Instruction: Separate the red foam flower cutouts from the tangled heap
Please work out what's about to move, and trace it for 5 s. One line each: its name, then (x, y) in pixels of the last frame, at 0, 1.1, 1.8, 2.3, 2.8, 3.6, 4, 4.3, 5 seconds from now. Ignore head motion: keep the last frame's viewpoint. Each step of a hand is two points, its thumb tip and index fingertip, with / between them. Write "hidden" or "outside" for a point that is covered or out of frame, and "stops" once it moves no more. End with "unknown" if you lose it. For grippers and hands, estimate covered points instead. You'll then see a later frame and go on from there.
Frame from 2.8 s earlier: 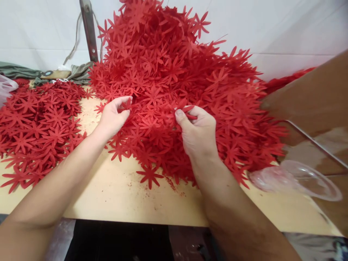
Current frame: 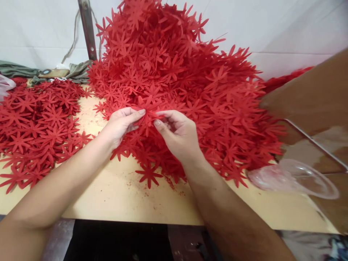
stack of red flower cutouts: (151, 117) (152, 116) (130, 106) (158, 117) (158, 121) (174, 113) (159, 119) (165, 117) (158, 116)
left hand: (148, 110)/(140, 116) (154, 114)/(142, 120) (131, 104)/(126, 108) (152, 120)/(143, 128) (155, 122)/(149, 125) (140, 108)/(135, 115) (147, 118)/(143, 120) (145, 116)/(142, 120) (155, 120)/(150, 117)
right hand: (154, 119)/(155, 116) (157, 122)/(157, 113) (166, 116)/(169, 104) (152, 122)/(150, 122) (161, 113)/(161, 126) (176, 105)/(174, 123) (161, 118)/(160, 121) (161, 116)/(163, 113) (152, 122)/(152, 130)

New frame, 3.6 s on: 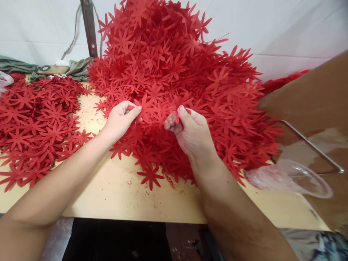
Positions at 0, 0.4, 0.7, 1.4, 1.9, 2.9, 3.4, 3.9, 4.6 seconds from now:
stack of red flower cutouts: (177, 112) (162, 118) (167, 115) (160, 115) (176, 113) (142, 109) (163, 116) hidden hidden
left hand: (142, 107)/(137, 114) (149, 117)/(145, 118) (147, 115)/(144, 118) (157, 119)/(153, 116) (136, 105)/(139, 102) (143, 113)/(141, 110) (157, 116)/(145, 124) (120, 95)/(123, 90) (50, 48)/(46, 38)
right hand: (179, 104)/(176, 122) (163, 116)/(162, 119) (164, 114)/(166, 112) (155, 121)/(154, 129) (166, 115)/(167, 112) (173, 111)/(171, 106) (156, 120)/(156, 119) (166, 116)/(162, 115) (78, 148)/(78, 141)

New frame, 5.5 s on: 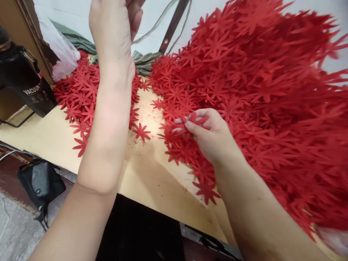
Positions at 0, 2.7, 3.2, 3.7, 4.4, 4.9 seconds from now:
stack of red flower cutouts: (189, 123) (228, 113) (232, 118) (278, 124) (261, 115) (254, 121)
right hand: (180, 121)/(190, 118) (278, 111)/(256, 71) (294, 94)/(224, 87) outside/(290, 78) (279, 119)/(262, 112) (265, 125)/(257, 120)

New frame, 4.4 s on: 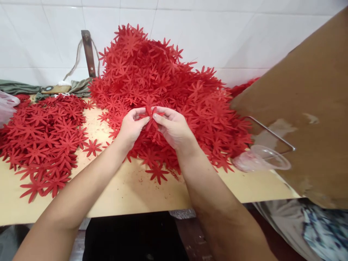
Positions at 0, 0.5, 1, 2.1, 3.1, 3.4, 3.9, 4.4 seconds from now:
stack of red flower cutouts: (151, 114) (151, 118) (154, 115) (158, 122) (157, 123) (160, 122) (151, 122) (151, 123)
left hand: (150, 119)/(148, 112) (146, 113)/(144, 111) (152, 120)/(151, 115) (130, 111)/(129, 102) (134, 112)/(132, 110) (140, 111)/(135, 106) (144, 107)/(144, 115) (129, 106)/(127, 110)
right hand: (152, 116)/(152, 111) (150, 120)/(154, 116) (153, 115)/(156, 120) (150, 120)/(156, 122) (153, 118)/(154, 125) (163, 113)/(165, 129) (151, 120)/(156, 132) (149, 124)/(149, 130)

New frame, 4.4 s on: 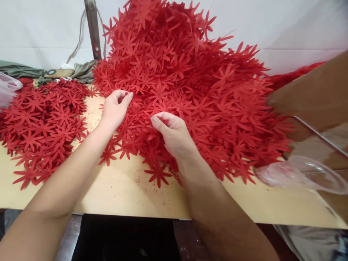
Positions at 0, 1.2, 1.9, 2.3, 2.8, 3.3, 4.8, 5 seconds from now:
left hand: (131, 94)/(129, 99) (142, 106)/(141, 107) (126, 93)/(122, 105) (125, 94)/(117, 104) (135, 96)/(127, 109) (142, 103)/(140, 103) (147, 97)/(141, 113) (134, 94)/(130, 102)
right hand: (151, 117)/(151, 124) (149, 118)/(147, 118) (152, 119)/(153, 123) (159, 108)/(159, 122) (154, 112)/(160, 123) (153, 115)/(155, 119) (156, 114)/(159, 109) (160, 113)/(162, 109)

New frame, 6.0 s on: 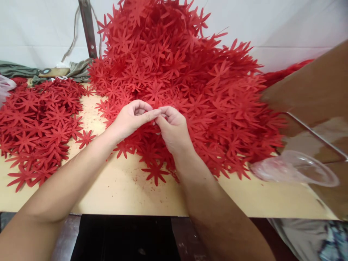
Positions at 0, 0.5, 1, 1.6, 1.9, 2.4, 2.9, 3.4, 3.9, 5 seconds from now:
stack of red flower cutouts: (156, 114) (150, 109) (169, 118) (157, 113) (162, 110) (152, 110) (157, 118) (156, 120) (154, 116) (155, 120)
left hand: (161, 112)/(149, 112) (146, 98)/(135, 105) (150, 111)/(149, 110) (147, 113)/(148, 110) (154, 108)/(153, 109) (147, 101)/(143, 111) (146, 100)/(143, 94) (126, 100)/(125, 92) (146, 104)/(144, 108) (140, 101)/(135, 94)
right hand: (151, 113)/(155, 114) (156, 111)/(158, 112) (189, 92)/(166, 109) (149, 116)/(153, 114) (160, 105)/(165, 123) (144, 120)/(147, 114) (154, 109)/(154, 117) (152, 113)/(154, 122) (156, 109)/(153, 121) (152, 112)/(154, 121)

